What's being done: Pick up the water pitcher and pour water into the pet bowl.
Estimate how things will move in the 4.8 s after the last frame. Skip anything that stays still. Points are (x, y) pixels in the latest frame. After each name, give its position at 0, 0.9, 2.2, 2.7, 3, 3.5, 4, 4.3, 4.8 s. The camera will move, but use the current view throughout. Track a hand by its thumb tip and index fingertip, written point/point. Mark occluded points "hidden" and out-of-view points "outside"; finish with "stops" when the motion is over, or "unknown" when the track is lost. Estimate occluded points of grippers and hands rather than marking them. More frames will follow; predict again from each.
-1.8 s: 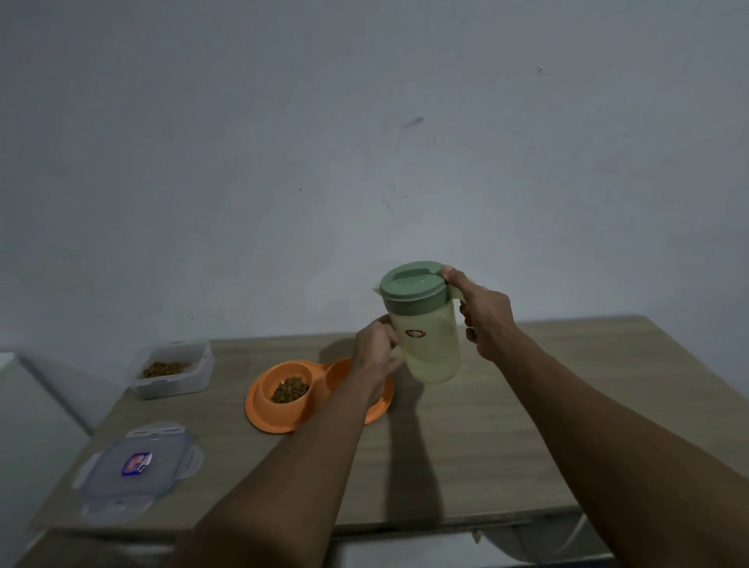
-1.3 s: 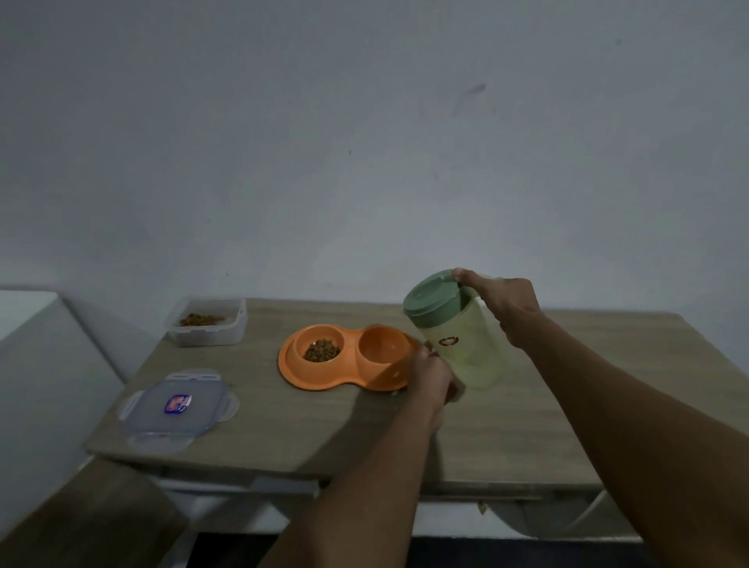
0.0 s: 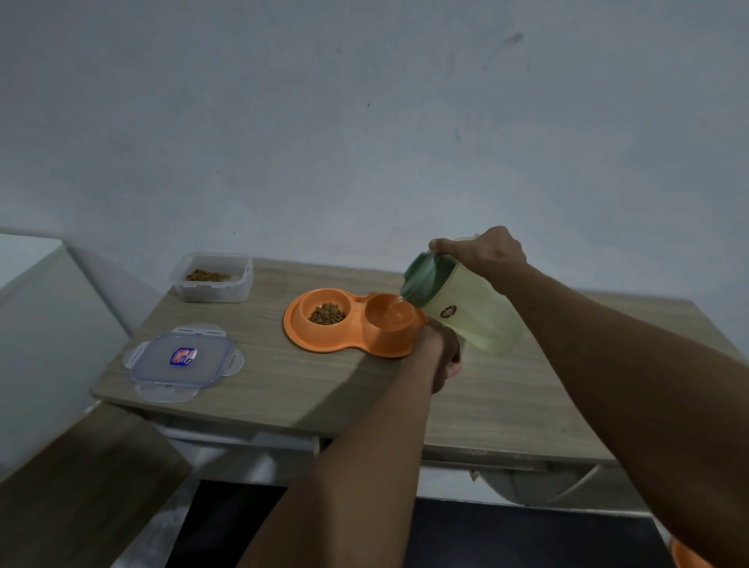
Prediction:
green-lidded water pitcher: (461, 303) (464, 299) (465, 293) (466, 293) (462, 297) (483, 286) (505, 301) stops
left hand: (449, 353)/(461, 336) (457, 355)/(464, 329) (456, 330)/(456, 329) (448, 333)/(460, 330) (442, 322)/(456, 311) (486, 240)/(468, 249) (517, 264)/(494, 267) stops
right hand: (430, 240)/(472, 253) (428, 239)/(469, 251) (425, 233)/(468, 242) (432, 231)/(473, 243) (468, 230)/(489, 261) (532, 250)/(513, 274) (554, 264)/(545, 288) (559, 265)/(547, 289) (562, 263)/(548, 288)

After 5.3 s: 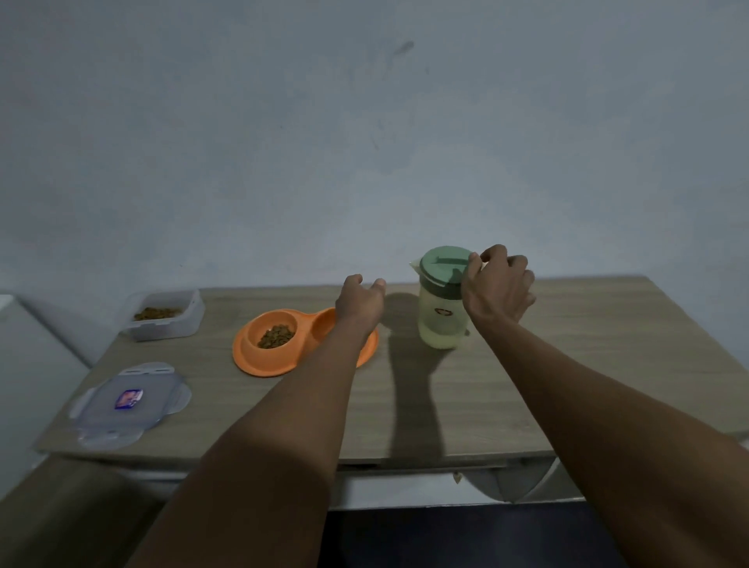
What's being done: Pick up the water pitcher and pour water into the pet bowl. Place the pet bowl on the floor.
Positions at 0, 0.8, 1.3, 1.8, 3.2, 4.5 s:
orange double pet bowl: (304, 340) (301, 340) (307, 340) (303, 345) outside outside
left hand: (377, 277)/(359, 274) (247, 331)/(232, 338) (251, 338)/(243, 347) (248, 342)/(240, 354) outside/(315, 558) outside
right hand: (479, 253)/(487, 259) (337, 323)/(365, 321) (354, 332)/(372, 342) (348, 337)/(370, 348) outside unknown

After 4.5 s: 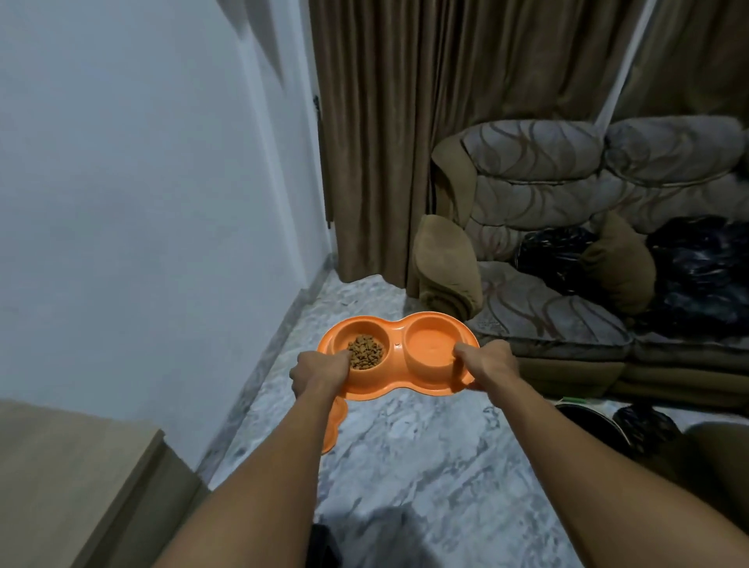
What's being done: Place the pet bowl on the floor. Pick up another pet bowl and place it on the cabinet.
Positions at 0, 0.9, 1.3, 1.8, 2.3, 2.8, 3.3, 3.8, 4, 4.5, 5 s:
orange double pet bowl: (398, 355) (332, 254) (287, 272) (272, 330) (284, 389) (284, 405) (282, 409) (286, 409) (286, 409) (286, 409) hidden
orange double pet bowl: (334, 422) (334, 422) (334, 422) (334, 422) (334, 422) (334, 422) (334, 422) (334, 422) (325, 424) (323, 416) (306, 340)
left hand: (350, 352)/(333, 368) (308, 269)/(300, 292) (266, 292)/(261, 312) (263, 360)/(266, 363) (278, 413)/(279, 417) (278, 428)/(280, 431) (276, 431)/(277, 440) (301, 429)/(299, 447) (316, 432)/(310, 449) (321, 427)/(321, 436) (305, 350)/(302, 357)
right hand: (450, 347)/(467, 357) (353, 242)/(363, 243) (306, 260)/(313, 264) (285, 318)/(289, 317) (292, 375)/(298, 376) (292, 393)/(300, 392) (290, 394)/(298, 393) (312, 393)/(316, 389) (327, 399)/(331, 393) (332, 392)/(335, 389) (314, 312)/(315, 310)

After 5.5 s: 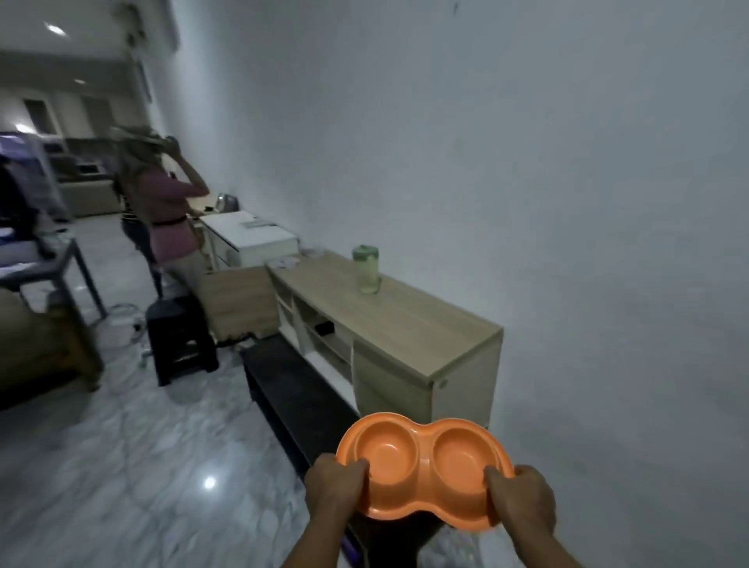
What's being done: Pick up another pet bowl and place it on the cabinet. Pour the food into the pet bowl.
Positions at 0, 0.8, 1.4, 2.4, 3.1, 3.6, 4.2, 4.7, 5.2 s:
orange double pet bowl: (425, 470) (198, 347) (239, 273) (294, 265) (316, 268) stops
left hand: (364, 461)/(351, 467) (138, 348)/(129, 359) (203, 272)/(199, 280) (278, 255)/(277, 260) (303, 258)/(300, 263) (305, 259)/(301, 264) (288, 234)/(287, 239) (298, 241)/(300, 244) (299, 235)/(301, 240)
right hand: (485, 468)/(497, 479) (243, 342)/(245, 349) (269, 266)/(276, 273) (310, 268)/(313, 277) (328, 271)/(330, 280) (329, 269)/(330, 280) (309, 240)/(309, 245) (308, 246)/(306, 250) (306, 233)/(308, 237)

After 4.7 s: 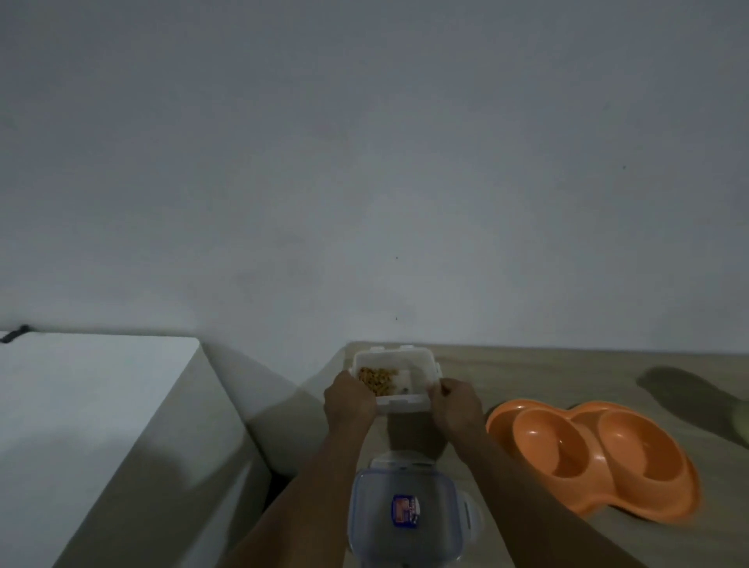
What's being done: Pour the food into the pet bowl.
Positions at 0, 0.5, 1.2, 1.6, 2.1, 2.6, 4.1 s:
clear plastic pet food container: (396, 378) (469, 368) (589, 408) (611, 406) (614, 412) (613, 408) (620, 406)
left hand: (355, 381)/(351, 382) (429, 383)/(428, 390) (555, 434)/(570, 438) (540, 457)/(524, 434) (547, 513)/(509, 470) (542, 506)/(509, 470) (543, 503)/(508, 469)
right hand: (432, 385)/(426, 399) (514, 377)/(509, 380) (668, 386)/(632, 407) (662, 396)/(669, 403) (646, 418)/(660, 398) (645, 418)/(655, 393) (650, 415)/(657, 386)

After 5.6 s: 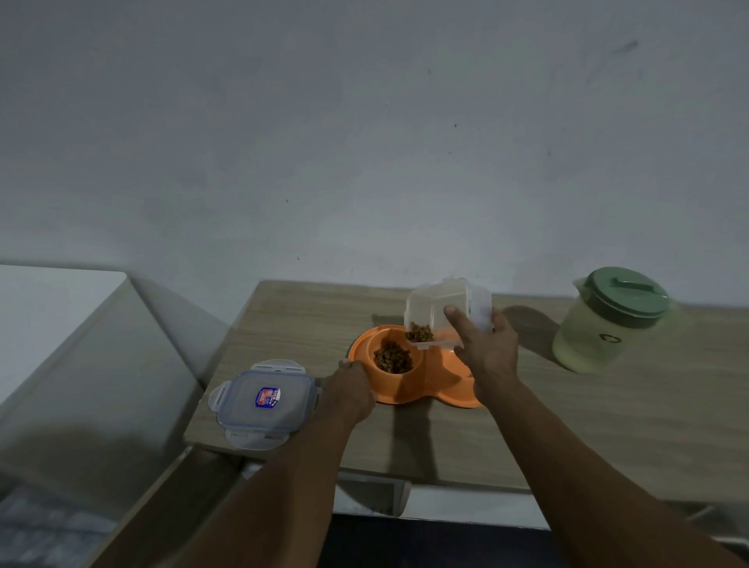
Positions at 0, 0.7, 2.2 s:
clear plastic pet food container: (447, 314) (409, 321) (281, 311)
left hand: (375, 389)/(361, 368) (374, 306)/(369, 313) (249, 319)/(252, 314)
right hand: (446, 300)/(479, 304) (453, 300)/(438, 326) (305, 316)/(308, 317)

